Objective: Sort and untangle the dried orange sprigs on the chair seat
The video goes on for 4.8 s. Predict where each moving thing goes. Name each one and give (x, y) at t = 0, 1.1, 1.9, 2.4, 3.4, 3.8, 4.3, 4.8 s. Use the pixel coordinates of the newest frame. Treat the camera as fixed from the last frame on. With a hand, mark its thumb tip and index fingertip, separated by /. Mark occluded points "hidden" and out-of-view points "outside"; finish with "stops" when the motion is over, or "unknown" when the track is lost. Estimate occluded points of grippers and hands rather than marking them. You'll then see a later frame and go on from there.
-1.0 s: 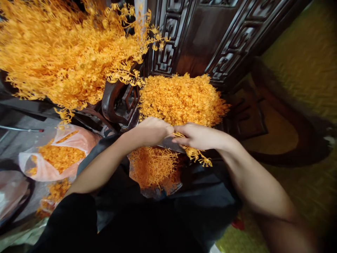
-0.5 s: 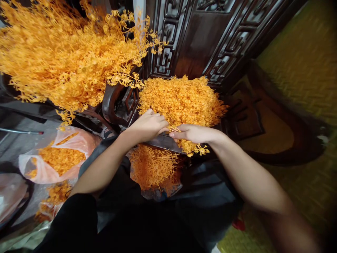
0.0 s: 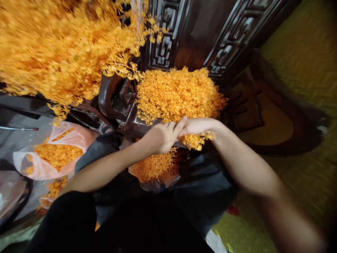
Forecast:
dried orange sprig: (192, 139) (181, 101) (183, 97) (191, 104) (183, 102) (187, 101) (184, 101) (171, 107)
left hand: (175, 137)/(185, 118) (176, 114)/(173, 124) (179, 100)/(173, 111) (185, 104)/(180, 113) (180, 94)/(176, 106) (181, 109)/(176, 118) (180, 112)/(173, 120) (162, 116)/(163, 119)

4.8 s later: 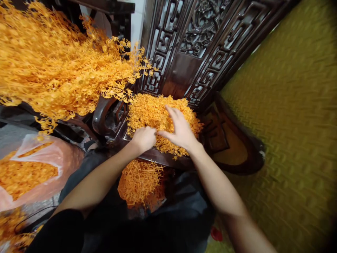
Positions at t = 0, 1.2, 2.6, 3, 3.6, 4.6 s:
dried orange sprig: (161, 129) (170, 137) (164, 133) (169, 130) (168, 133) (159, 138)
left hand: (153, 136)/(154, 139) (156, 143)/(154, 147) (158, 141)/(154, 146) (165, 126)/(160, 138) (163, 133)/(159, 142) (158, 138)/(153, 145)
right hand: (160, 129)/(164, 106) (192, 99)/(191, 110) (177, 118)/(171, 111) (180, 106)/(180, 113) (202, 101)/(194, 109) (191, 103)/(188, 108)

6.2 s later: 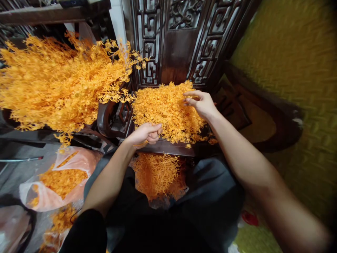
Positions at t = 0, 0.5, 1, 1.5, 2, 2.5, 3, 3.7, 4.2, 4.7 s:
dried orange sprig: (163, 126) (168, 127) (163, 118) (167, 120) (174, 121) (163, 118) (168, 123) (160, 128) (160, 130) (154, 134)
left hand: (162, 125)/(156, 134) (167, 130)/(158, 138) (156, 120)/(151, 130) (164, 124)/(160, 132) (169, 128)/(164, 137) (161, 121)/(156, 130) (169, 123)/(162, 134) (153, 129)/(152, 133) (155, 130)/(155, 135) (150, 129)/(151, 130)
right hand: (184, 99)/(183, 94) (183, 91)/(184, 95) (165, 122)/(161, 113) (168, 118)/(169, 120) (176, 104)/(176, 105) (168, 109)/(165, 116) (162, 116)/(169, 119) (175, 115)/(167, 115) (163, 126)/(165, 124) unknown

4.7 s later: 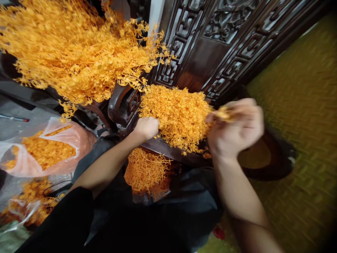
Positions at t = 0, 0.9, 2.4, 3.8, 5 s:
dried orange sprig: (158, 131) (163, 116) (164, 129) (153, 116) hidden
small orange floret cluster: hidden (200, 116) hidden (163, 155) hidden
left hand: (157, 125)/(156, 127) (171, 117)/(167, 122) (159, 128)/(158, 128) (150, 118)/(151, 120) unknown

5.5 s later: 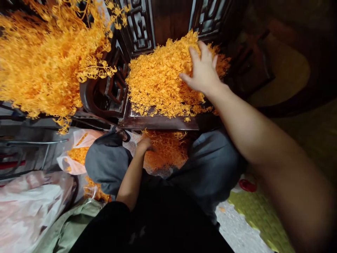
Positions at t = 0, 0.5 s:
right hand: (176, 79)/(189, 51) (169, 101)/(165, 80)

